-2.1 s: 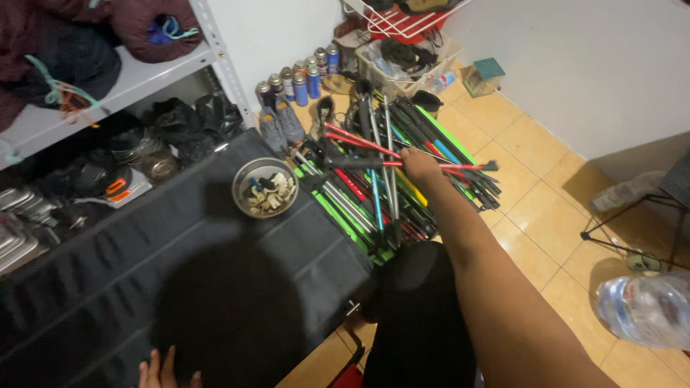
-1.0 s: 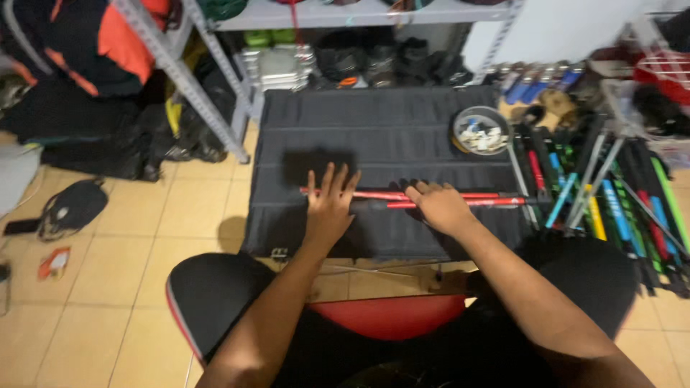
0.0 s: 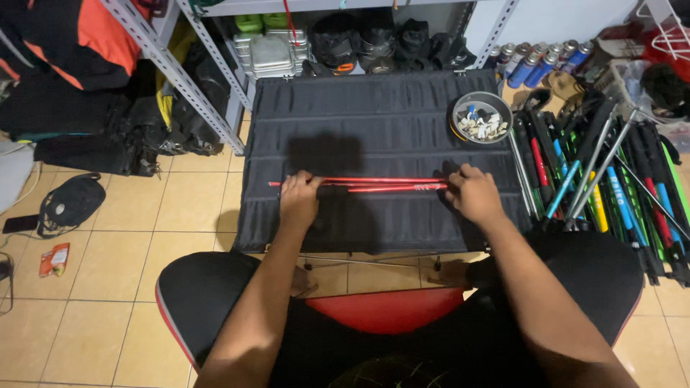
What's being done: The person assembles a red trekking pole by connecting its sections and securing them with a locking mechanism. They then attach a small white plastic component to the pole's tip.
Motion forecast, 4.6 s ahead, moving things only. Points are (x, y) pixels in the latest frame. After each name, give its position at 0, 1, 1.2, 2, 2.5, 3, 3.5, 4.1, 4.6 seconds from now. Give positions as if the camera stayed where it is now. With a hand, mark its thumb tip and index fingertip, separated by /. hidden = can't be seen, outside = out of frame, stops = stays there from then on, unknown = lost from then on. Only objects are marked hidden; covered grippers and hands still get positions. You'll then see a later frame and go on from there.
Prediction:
red trekking pole section with black handle: (388, 189) (407, 196) (408, 194) (384, 187) (357, 197) (345, 200) (329, 201) (314, 202) (312, 200)
red middle pole section with black clamp: (394, 180) (379, 181) (379, 181) (379, 181) (379, 181) (379, 181) (379, 181) (376, 181) (390, 161)
left hand: (314, 192)/(319, 180) (351, 205)/(352, 187) (332, 181)/(328, 174) (300, 186)/(291, 183) (355, 205)/(359, 191) (344, 204)/(349, 196) (360, 210)/(363, 197) (351, 202)/(352, 195) (351, 201)/(355, 192)
right hand: (448, 196)/(450, 183) (440, 203)/(445, 194) (426, 201)/(429, 193) (427, 201)/(430, 193) (414, 206)/(416, 201) (438, 204)/(439, 191) (424, 206)/(422, 196) (449, 188)/(450, 183) (455, 187)/(453, 178)

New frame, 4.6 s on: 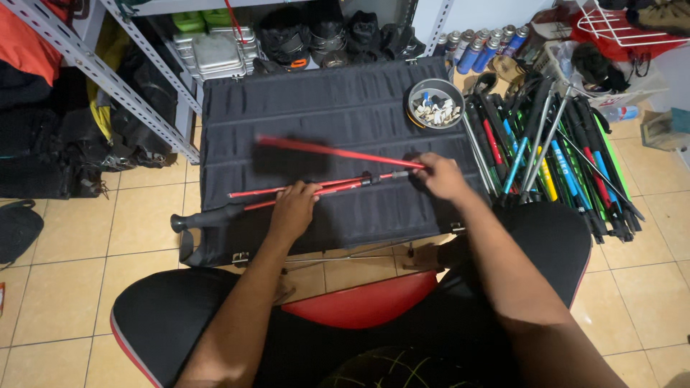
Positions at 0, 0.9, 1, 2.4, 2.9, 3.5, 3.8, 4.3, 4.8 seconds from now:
red trekking pole section with black handle: (275, 203) (270, 203) (269, 203) (254, 210) (252, 211) (259, 210) (263, 210) (259, 211) (283, 228)
red middle pole section with black clamp: (350, 154) (373, 144) (374, 157) (433, 162) (449, 174) (456, 176) (459, 175) (456, 173) (446, 184)
left hand: (316, 199)/(319, 190) (320, 201)/(323, 188) (321, 200)/(324, 188) (342, 191)/(339, 183) (342, 193)/(346, 181) (348, 197)/(354, 185) (353, 201)/(360, 188) (348, 197)/(356, 183) (381, 207)/(385, 195)
right hand: (416, 174)/(413, 165) (419, 167)/(427, 152) (424, 170)/(431, 158) (430, 164)/(425, 150) (435, 175)/(446, 178) (433, 174)/(446, 181) (434, 177)/(444, 181) (430, 176)/(436, 177) (391, 196)/(398, 201)

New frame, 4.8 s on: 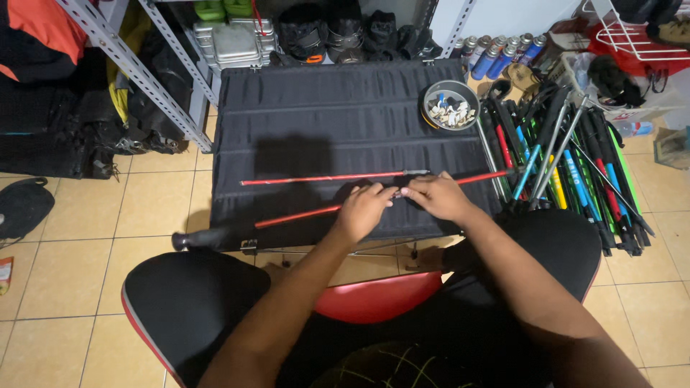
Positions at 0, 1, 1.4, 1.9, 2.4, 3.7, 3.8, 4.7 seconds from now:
red trekking pole section with black handle: (293, 218) (279, 191) (286, 196) (291, 197) (280, 195) (265, 192) stops
red middle pole section with black clamp: (459, 182) (430, 176) (407, 180) (406, 184) (394, 174) (364, 154) (364, 156) (369, 162)
thin red pole section with grey tip: (335, 178) (335, 178) (335, 178) (335, 178) (330, 178) (476, 161) (477, 164) (478, 170)
left hand: (391, 203)/(396, 192) (367, 188)/(374, 176) (375, 190)/(383, 177) (385, 195)/(388, 181) (379, 186)/(379, 173) (352, 168)/(352, 157) (353, 169)/(353, 158) (357, 174)/(358, 163)
right hand: (402, 192)/(409, 197) (459, 191)/(464, 156) (428, 194)/(425, 174) (404, 191)/(403, 187) (407, 171)/(411, 170) (496, 165)/(500, 164) (493, 169)/(497, 165) (495, 174)/(495, 172)

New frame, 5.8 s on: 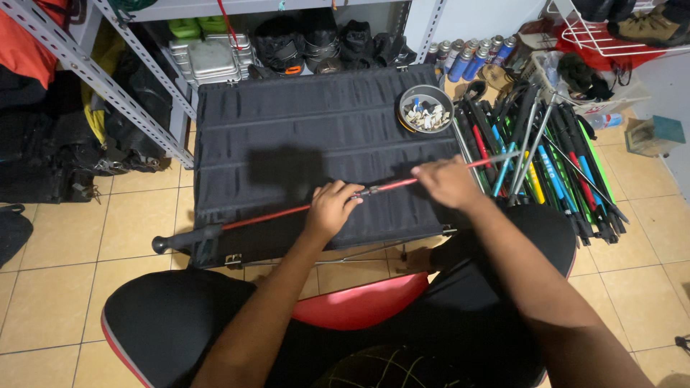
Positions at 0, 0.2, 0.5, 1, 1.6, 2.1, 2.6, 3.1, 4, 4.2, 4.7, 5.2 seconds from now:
red trekking pole section with black handle: (266, 218) (267, 218) (267, 218) (266, 215) (264, 209) (265, 205) (262, 205) (266, 203) (277, 192) (281, 188) (282, 187) (286, 184)
thin red pole section with grey tip: (444, 172) (440, 177) (427, 174) (419, 178) (409, 188) (416, 184) (408, 189) (404, 192) (402, 177) (404, 172) stops
left hand: (360, 201)/(362, 190) (363, 203)/(365, 191) (355, 203)/(362, 188) (357, 199)/(364, 186) (356, 201)/(363, 191) (354, 198)/(361, 188) (352, 201)/(359, 191) (358, 202)/(364, 191) (354, 188)/(359, 177) (359, 184)/(359, 172) (360, 182)/(359, 172) (362, 181)/(367, 168)
right hand: (418, 174)/(420, 179) (391, 190)/(393, 185) (444, 182)/(442, 168) (412, 188)/(414, 179) (404, 194)/(408, 194) (423, 188)/(422, 183) (403, 195)/(404, 191) (394, 197)/(399, 197) (396, 183)/(398, 177) (400, 178)/(402, 173) (427, 125)/(428, 115) (434, 114)/(435, 109)

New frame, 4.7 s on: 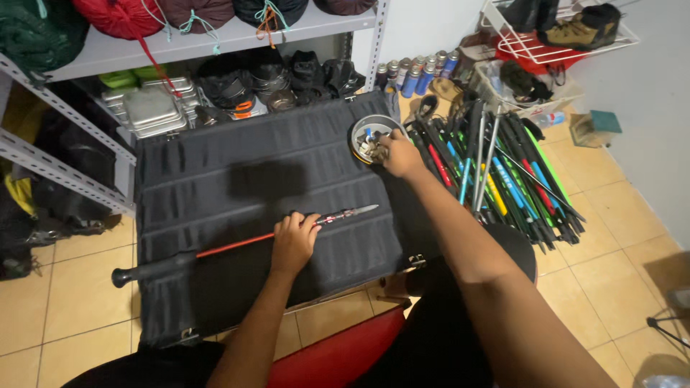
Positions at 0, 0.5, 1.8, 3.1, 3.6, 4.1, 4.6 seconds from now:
small white plastic component: hidden (388, 144) (357, 203) (344, 215) (341, 219) (341, 214) (341, 209)
left hand: (320, 227)/(317, 217) (321, 226)/(325, 212) (329, 227)/(333, 216) (321, 235)/(331, 222) (323, 234)/(331, 222) (331, 228)/(333, 208) (332, 228)/(338, 213)
right hand: (382, 157)/(382, 147) (385, 148)/(386, 143) (351, 210)/(347, 203) (345, 217)/(343, 213) (339, 221)/(344, 220) (343, 217)/(346, 216) (345, 215)/(345, 209)

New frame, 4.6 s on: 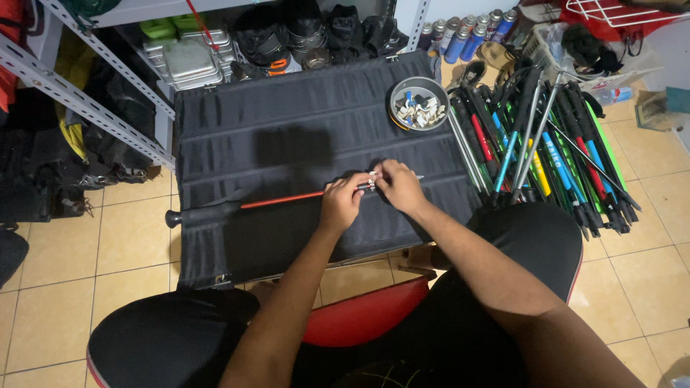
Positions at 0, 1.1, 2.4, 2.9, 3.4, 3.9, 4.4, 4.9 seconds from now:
red trekking pole section with black handle: (278, 200) (278, 199) (278, 202) (279, 201) (283, 195) (298, 224) stops
thin red pole section with grey tip: (406, 179) (405, 179) (405, 182) (405, 181) (422, 160) (431, 149) (425, 150) (421, 155)
small white plastic component: (373, 175) (369, 177) (362, 186) (363, 186) (373, 164) (384, 166) (381, 161) (380, 169)
left hand: (362, 193)/(369, 178) (363, 189)/(373, 177) (362, 189)/(370, 179) (362, 189)/(371, 178) (362, 180)/(373, 165) (379, 184)/(384, 168) (386, 166)/(375, 153) (379, 170)/(386, 160)
right hand: (377, 181)/(377, 175) (413, 117)/(417, 113) (373, 197)/(376, 193) (373, 196)/(375, 194) (376, 181)/(378, 177) (393, 181)/(394, 178) (388, 180)/(390, 171) (386, 185)/(388, 174)

